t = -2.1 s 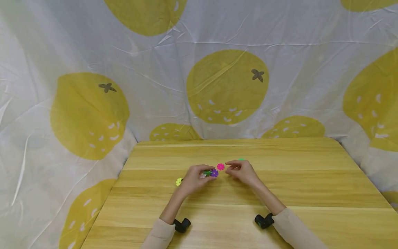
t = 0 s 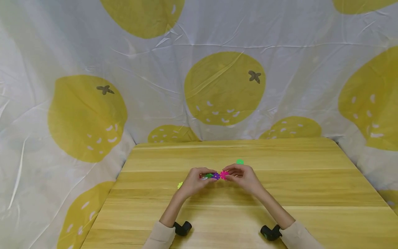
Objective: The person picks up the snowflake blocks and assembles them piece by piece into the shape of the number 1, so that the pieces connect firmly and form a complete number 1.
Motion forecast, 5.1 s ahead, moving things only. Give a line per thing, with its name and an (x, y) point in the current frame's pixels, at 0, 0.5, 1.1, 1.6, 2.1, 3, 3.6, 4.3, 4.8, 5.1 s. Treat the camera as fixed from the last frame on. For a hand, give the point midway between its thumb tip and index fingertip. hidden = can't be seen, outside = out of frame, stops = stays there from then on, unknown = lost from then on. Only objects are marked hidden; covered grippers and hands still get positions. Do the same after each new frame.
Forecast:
green snowflake block: (239, 162) (239, 162) (239, 162) (239, 162) (239, 162) (239, 162) (239, 162) (240, 162) (239, 167) (238, 171)
right hand: (220, 175) (220, 175) (218, 176) (219, 177) (219, 174) (221, 171) (234, 164) (236, 162) (236, 168) (234, 170)

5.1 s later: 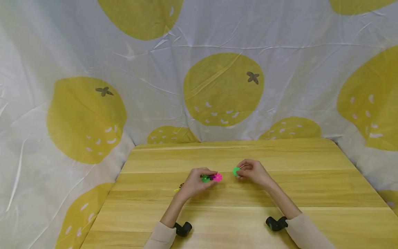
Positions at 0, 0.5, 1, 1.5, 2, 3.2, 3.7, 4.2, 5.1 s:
multicolored snowflake block chain: (203, 180) (203, 179) (203, 179) (202, 179) (203, 178) (212, 187) (219, 185) (225, 185) (225, 186)
pink snowflake block: (218, 178) (219, 179) (218, 178) (218, 179) (217, 177) (221, 171) (225, 167) (223, 164) (225, 168)
green snowflake block: (236, 172) (228, 178) (226, 178) (225, 179) (223, 176) (224, 166) (227, 161) (223, 158) (224, 161)
right hand: (233, 171) (225, 177) (223, 178) (220, 179) (222, 177) (215, 182) (221, 178) stops

